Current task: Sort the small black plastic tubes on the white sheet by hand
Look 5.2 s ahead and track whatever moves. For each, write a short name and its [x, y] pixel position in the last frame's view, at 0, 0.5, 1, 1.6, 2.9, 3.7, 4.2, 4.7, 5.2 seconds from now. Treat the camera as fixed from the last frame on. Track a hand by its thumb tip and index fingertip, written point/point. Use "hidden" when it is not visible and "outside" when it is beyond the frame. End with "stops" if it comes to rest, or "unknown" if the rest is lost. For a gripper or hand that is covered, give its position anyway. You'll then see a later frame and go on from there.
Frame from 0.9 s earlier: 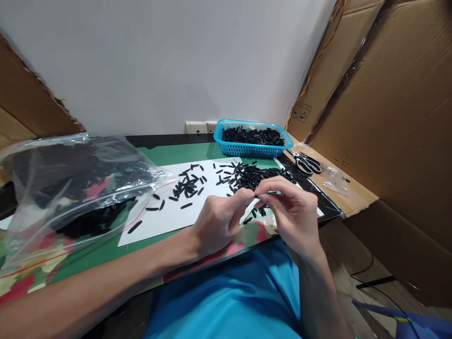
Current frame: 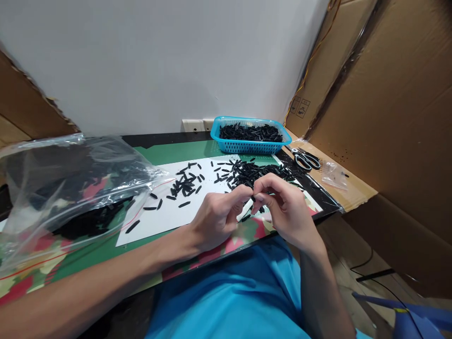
small black plastic tube: [253, 198] [251, 194] [250, 192] [249, 193] [249, 190] [249, 189] [243, 189] stops
left hand: [238, 204]/[251, 207] [238, 197]/[249, 196] [240, 197]/[248, 199] [237, 203]/[248, 204] [247, 194]/[248, 199] [246, 192]/[248, 200] [246, 183]/[238, 200] [237, 187]/[241, 198] [237, 187]/[239, 197]
right hand: [258, 192]/[256, 201] [256, 191]/[254, 196] [255, 193]/[252, 193] [252, 191]/[251, 195] [249, 185]/[251, 192] [250, 188]/[251, 194] [248, 189]/[246, 197] [261, 184]/[257, 186] [245, 193]/[245, 195]

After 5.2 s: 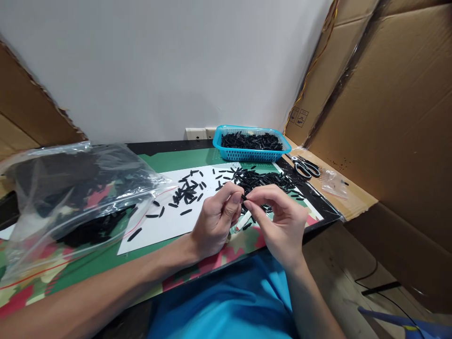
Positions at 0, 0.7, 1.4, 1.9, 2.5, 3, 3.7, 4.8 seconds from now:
left hand: [239, 195]/[241, 205] [238, 199]/[239, 210] [237, 202]/[240, 213] [242, 204]/[242, 217] [235, 197]/[242, 201] [238, 199]/[243, 204] [240, 199]/[239, 205] [247, 200]/[238, 220]

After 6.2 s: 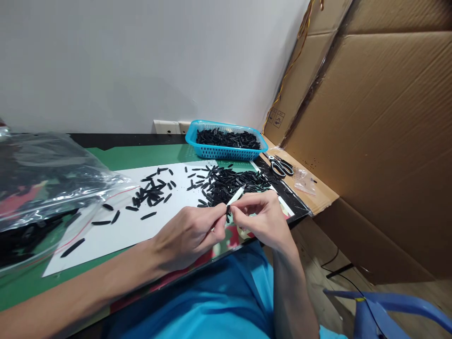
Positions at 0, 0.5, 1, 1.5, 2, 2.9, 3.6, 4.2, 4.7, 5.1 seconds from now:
small black plastic tube: [228, 210] [224, 202] [221, 203] [221, 205] [222, 201] [225, 200] [229, 199] [231, 197] [228, 200] [226, 201]
left hand: [222, 219]/[217, 233] [221, 209]/[214, 225] [218, 205]/[208, 224] [216, 207]/[214, 224] [219, 205]/[216, 221] [218, 211]/[218, 220] [214, 207]/[222, 200] [211, 209]/[222, 203] [218, 206]/[213, 221] [221, 207]/[217, 220]
right hand: [232, 213]/[229, 219] [226, 201]/[224, 202] [223, 201]/[224, 206] [226, 205]/[224, 206] [223, 201]/[223, 209] [221, 203]/[222, 213] [227, 200]/[228, 210] [229, 202]/[231, 208] [231, 196]/[232, 207] [230, 205]/[230, 201]

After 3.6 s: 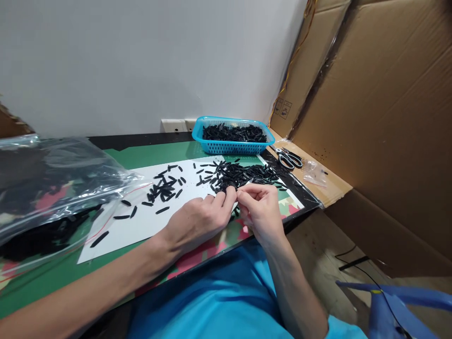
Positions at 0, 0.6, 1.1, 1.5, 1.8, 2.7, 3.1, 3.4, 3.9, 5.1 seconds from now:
left hand: [222, 201]/[229, 193] [220, 202]/[230, 196] [226, 199]/[222, 214] [229, 200]/[226, 213] [229, 203]/[228, 212] [223, 206]/[241, 201] [223, 207]/[244, 196] [223, 209]/[242, 201] [224, 208]/[244, 200] [221, 206]/[234, 210]
right hand: [234, 193]/[236, 203] [236, 196]/[239, 201] [238, 189]/[239, 200] [237, 198]/[237, 194] [239, 198]/[236, 196] [238, 202]/[237, 200] [239, 201]/[236, 199] stops

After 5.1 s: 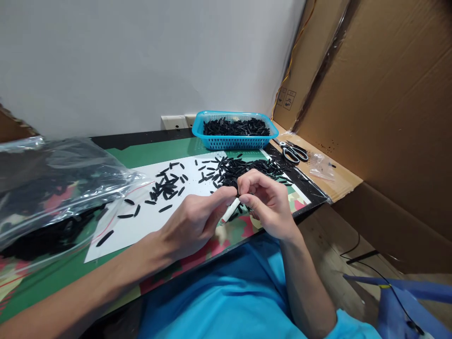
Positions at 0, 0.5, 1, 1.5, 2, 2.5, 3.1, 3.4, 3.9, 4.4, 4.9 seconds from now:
left hand: [222, 202]/[236, 207] [222, 202]/[233, 199] [220, 198]/[230, 196] [224, 181]/[227, 199] [205, 170]/[217, 188] [211, 171]/[231, 182] [221, 177]/[224, 199] [227, 183]/[221, 201] stops
right hand: [238, 195]/[244, 198] [244, 193]/[243, 196] [250, 185]/[248, 193] [235, 180]/[232, 182] [214, 134]/[222, 110] [211, 207]/[206, 210] [230, 184]/[232, 190] [232, 182]/[234, 188] [232, 182]/[232, 190] stops

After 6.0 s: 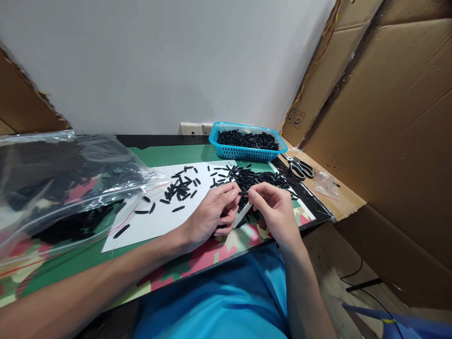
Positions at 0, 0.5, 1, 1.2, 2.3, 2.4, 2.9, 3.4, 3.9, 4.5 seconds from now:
small black plastic tube: [244, 193] [243, 192] [242, 192] [243, 191] [288, 148] [295, 142] [231, 191] hidden hidden hidden
left hand: [243, 189]/[235, 204] [241, 189]/[235, 200] [241, 190]/[235, 199] [241, 189]/[235, 199] [239, 186]/[237, 208] [237, 184]/[235, 206] [228, 175]/[240, 196] [238, 182]/[247, 190] [238, 182]/[242, 194] [242, 189]/[238, 201]
right hand: [248, 191]/[247, 199] [247, 192]/[245, 195] [246, 193]/[244, 194] [247, 193]/[245, 194] [286, 168]/[276, 178] [303, 136]/[288, 153] [237, 192]/[234, 200] [229, 217]/[223, 222] [245, 197]/[241, 204] [248, 198]/[248, 193]

